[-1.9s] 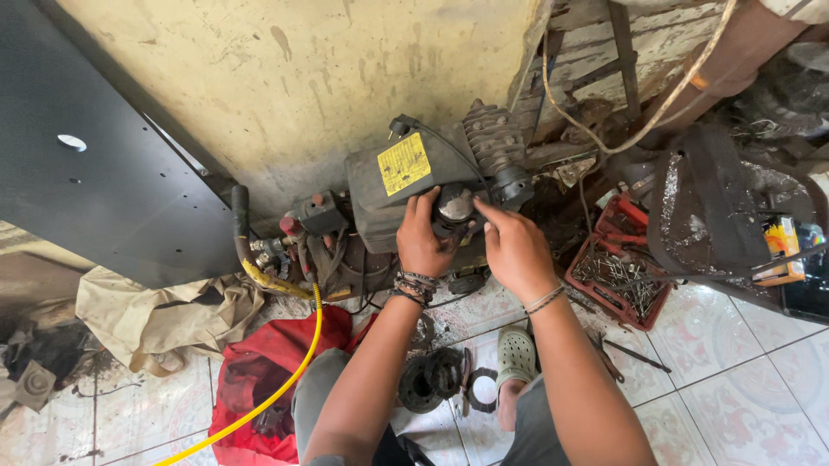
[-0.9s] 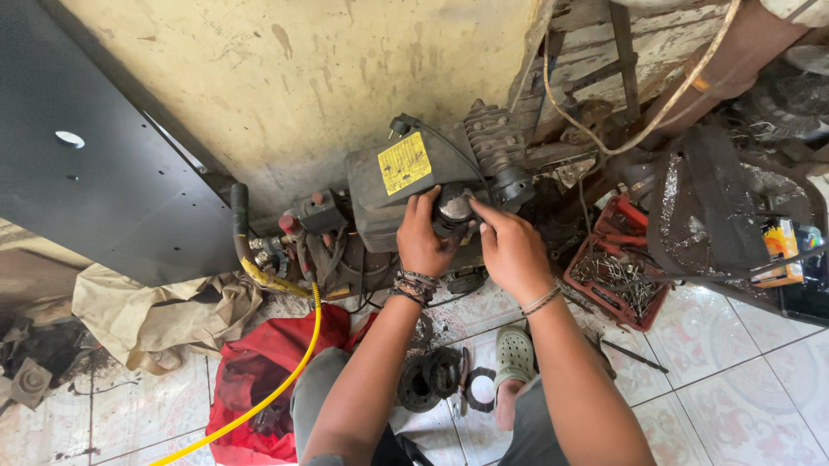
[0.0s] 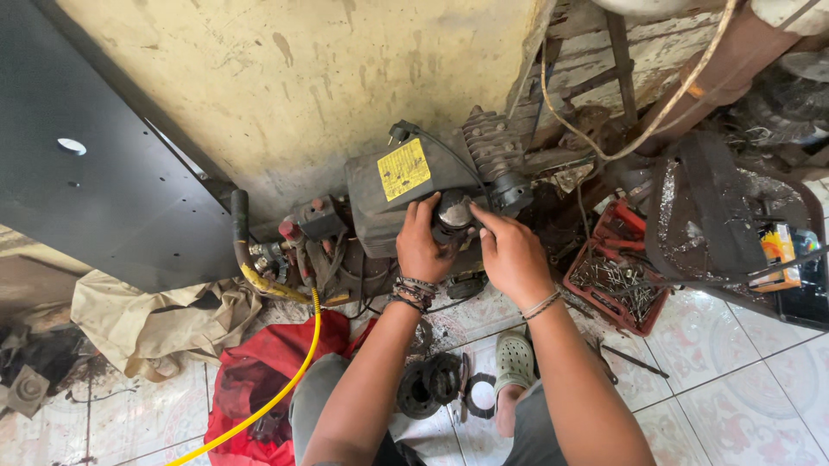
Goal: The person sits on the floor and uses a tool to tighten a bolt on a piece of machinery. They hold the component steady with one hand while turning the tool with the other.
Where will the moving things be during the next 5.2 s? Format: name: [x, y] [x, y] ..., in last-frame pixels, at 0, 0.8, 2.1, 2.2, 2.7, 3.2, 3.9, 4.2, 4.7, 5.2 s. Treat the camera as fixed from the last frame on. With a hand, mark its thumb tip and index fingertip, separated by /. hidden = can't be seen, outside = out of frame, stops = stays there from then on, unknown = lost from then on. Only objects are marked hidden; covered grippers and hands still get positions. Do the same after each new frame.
dark metal piston with silver crown: [453, 216] [454, 214] [453, 215] [455, 215] [455, 213] [455, 214] [457, 229] [452, 245] [421, 247] [396, 232]
long rusty hacksaw blade: [605, 366] [595, 360] [601, 363] [610, 368] [610, 366] [601, 364] [510, 246] [563, 297] [555, 310] [533, 244]
left hand: [468, 233]/[441, 194] [471, 232]/[440, 195] [472, 230]/[440, 194] [473, 231]/[440, 195] [471, 230]/[440, 195] [473, 231]/[440, 195] [477, 247]/[441, 208] [473, 265]/[438, 227] [442, 263]/[404, 229] [423, 248]/[377, 215]
right hand: [484, 231]/[467, 207] [483, 233]/[469, 207] [484, 231]/[469, 207] [489, 234]/[471, 211] [491, 233]/[473, 212] [491, 228]/[475, 203] [509, 246]/[495, 214] [561, 306]/[556, 275] [550, 311]/[541, 276] [534, 251]/[522, 220]

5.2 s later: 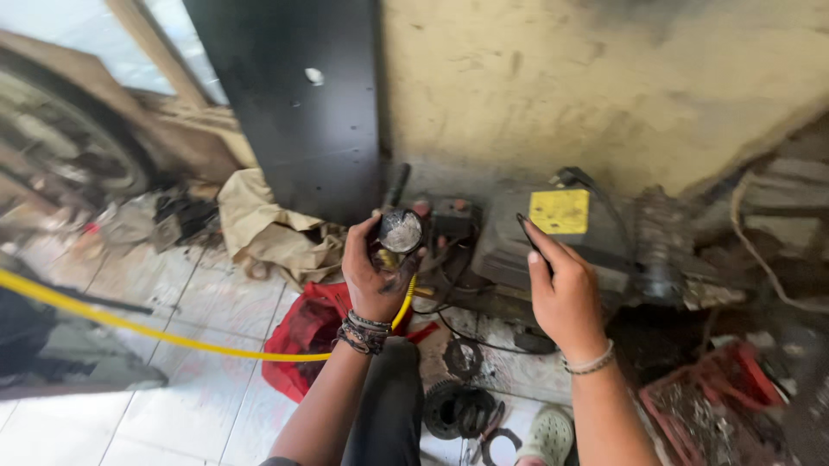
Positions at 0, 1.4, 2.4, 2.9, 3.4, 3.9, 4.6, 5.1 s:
dark metal piston with silver crown: [399, 233] [458, 217] stops
long rusty hacksaw blade: [535, 246] [611, 362] [620, 329] [625, 329] [623, 321] [614, 325] [625, 321] [618, 319]
left hand: [426, 249]/[380, 216] [473, 233]/[443, 196] [468, 235]/[442, 195] [460, 240]/[441, 197] [458, 239]/[442, 199] [460, 239]/[444, 199] [469, 234]/[444, 201] [471, 236]/[445, 199]
right hand: [535, 253]/[524, 222] [497, 230]/[477, 206] [498, 227]/[476, 209] [500, 231]/[478, 214] [496, 225]/[474, 212] [498, 225]/[478, 205] stops

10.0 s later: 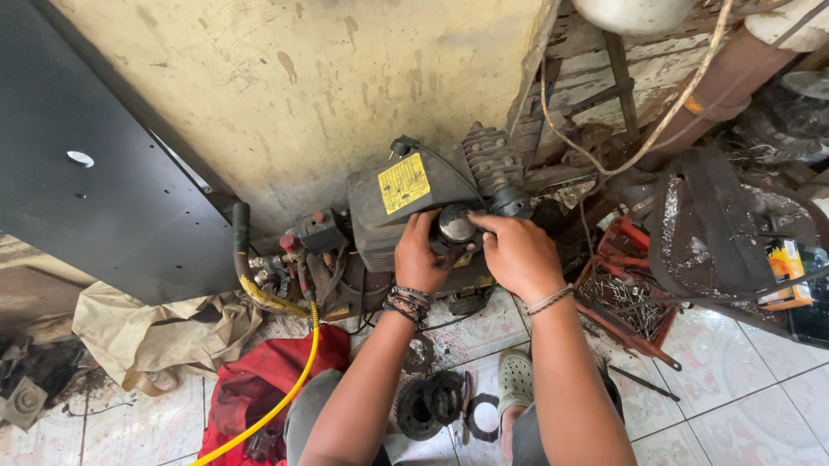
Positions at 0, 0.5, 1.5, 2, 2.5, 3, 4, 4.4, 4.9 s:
long rusty hacksaw blade: [622, 330] [623, 331] [622, 332] [636, 332] [630, 332] [627, 333] [625, 331] [631, 329] [638, 334]

